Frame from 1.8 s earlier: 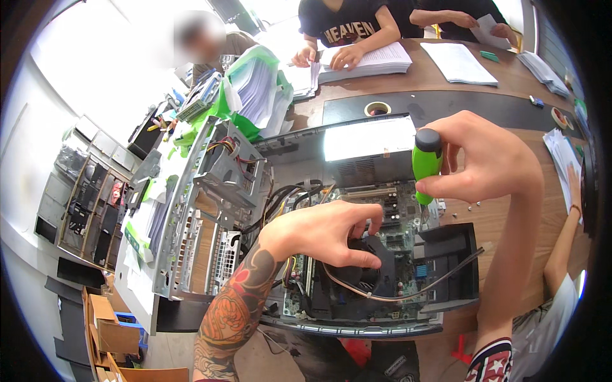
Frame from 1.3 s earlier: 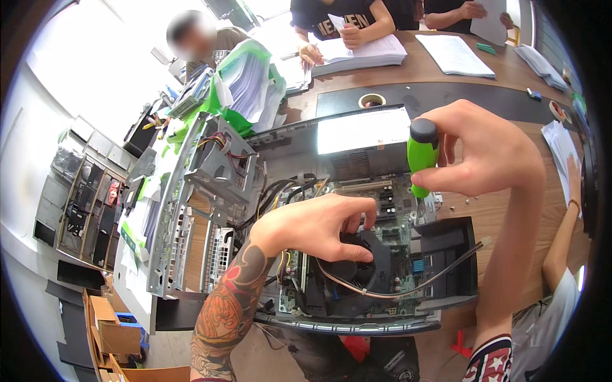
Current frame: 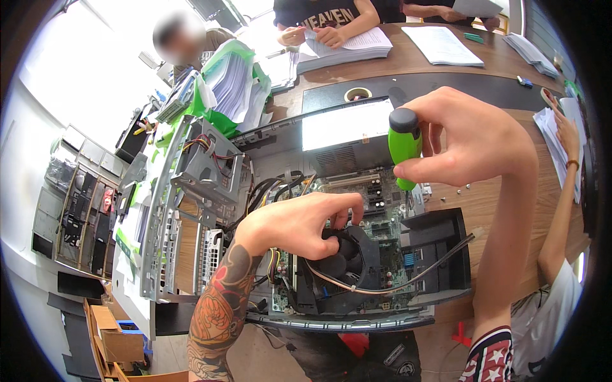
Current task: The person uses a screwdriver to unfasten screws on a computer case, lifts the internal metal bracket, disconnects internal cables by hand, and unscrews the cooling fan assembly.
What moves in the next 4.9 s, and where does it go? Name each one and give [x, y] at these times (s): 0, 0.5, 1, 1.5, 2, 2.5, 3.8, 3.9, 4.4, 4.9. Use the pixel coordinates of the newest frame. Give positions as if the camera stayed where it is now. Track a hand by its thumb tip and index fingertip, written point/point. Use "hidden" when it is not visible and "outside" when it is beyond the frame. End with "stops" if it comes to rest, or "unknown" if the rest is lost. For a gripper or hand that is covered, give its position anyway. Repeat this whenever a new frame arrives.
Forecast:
green screwdriver with black cap: [404, 153] [404, 154] [405, 154] [401, 153] [410, 155] [424, 184] [382, 245] [387, 243] [387, 248] [405, 246]
left hand: [337, 246]/[349, 224] [353, 252]/[351, 224] [337, 245]/[351, 224] [336, 246]/[350, 223] [337, 248]/[350, 227] [348, 251]/[350, 225] [345, 264]/[353, 231] [346, 263]/[354, 231] [350, 264]/[354, 231] [342, 255]/[356, 231]
right hand: [409, 171]/[417, 157] [407, 172]/[417, 157] [408, 171]/[419, 155] [403, 174]/[414, 154] [414, 178]/[422, 158] [428, 227]/[401, 183] [408, 267]/[364, 240] [410, 265]/[367, 238] [413, 256]/[368, 230] [417, 259]/[372, 240]

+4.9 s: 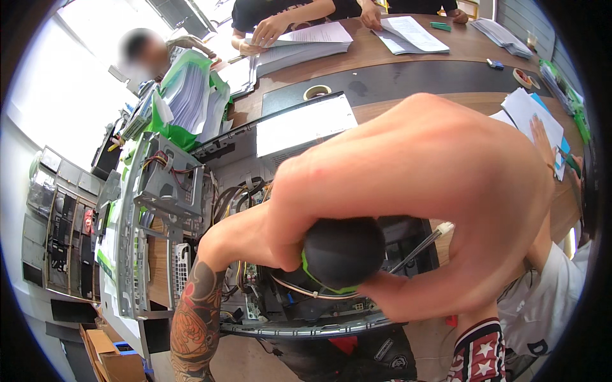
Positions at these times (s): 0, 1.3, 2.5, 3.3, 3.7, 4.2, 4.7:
green screwdriver with black cap: [341, 256] [355, 238] [323, 211] [314, 191] [309, 203] [299, 212] [339, 187]
left hand: [306, 259]/[319, 233] [318, 258]/[329, 225] [311, 225]/[321, 197] [293, 224]/[310, 201] [289, 220]/[309, 185] [281, 214]/[303, 184] [300, 239]/[313, 213]
right hand: [363, 267]/[296, 254] [388, 252]/[316, 234] [326, 250]/[303, 218] [304, 209]/[285, 184] [303, 232]/[258, 211] [315, 239]/[254, 222] [350, 214]/[298, 183]

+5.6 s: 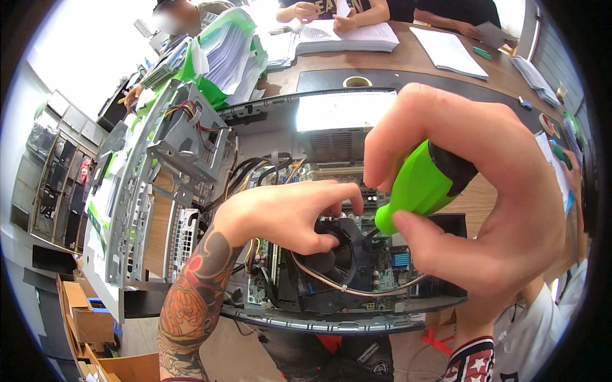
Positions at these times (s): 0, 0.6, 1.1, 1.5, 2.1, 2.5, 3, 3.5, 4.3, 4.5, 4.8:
green screwdriver with black cap: [419, 187] [419, 182] [417, 183] [423, 182] [419, 181] [422, 180] [424, 180] [419, 180] [418, 174] [425, 183] [408, 193]
left hand: [327, 242]/[352, 208] [330, 249]/[365, 197] [316, 254]/[362, 195] [319, 255]/[363, 202] [316, 251]/[359, 200] [317, 252]/[361, 206] [317, 251]/[359, 206] [313, 250]/[357, 209] [318, 248]/[360, 202] [318, 252]/[365, 201] [314, 259]/[357, 198]
right hand: [420, 220]/[396, 176] [418, 221]/[397, 176] [422, 221]/[399, 171] [435, 216]/[406, 168] [420, 224]/[400, 176] [433, 216]/[409, 175] [429, 218]/[406, 175] [417, 211]/[397, 171] [427, 200]/[407, 164] [425, 207]/[401, 173] [407, 216]/[383, 179]

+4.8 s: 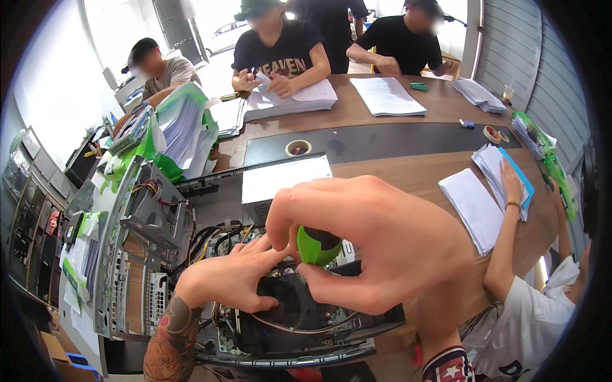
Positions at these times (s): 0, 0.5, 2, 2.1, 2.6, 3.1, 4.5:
left hand: [271, 307]/[301, 252] [265, 302]/[297, 243] [266, 306]/[290, 242] [267, 313]/[296, 249] [257, 302]/[288, 249] [271, 317]/[300, 263] [258, 313]/[282, 249]
right hand: [320, 263]/[293, 241] [320, 257]/[296, 233] [293, 277]/[313, 237] [289, 279]/[312, 239] [289, 271]/[313, 237] [293, 277]/[314, 237] [291, 282]/[317, 243]

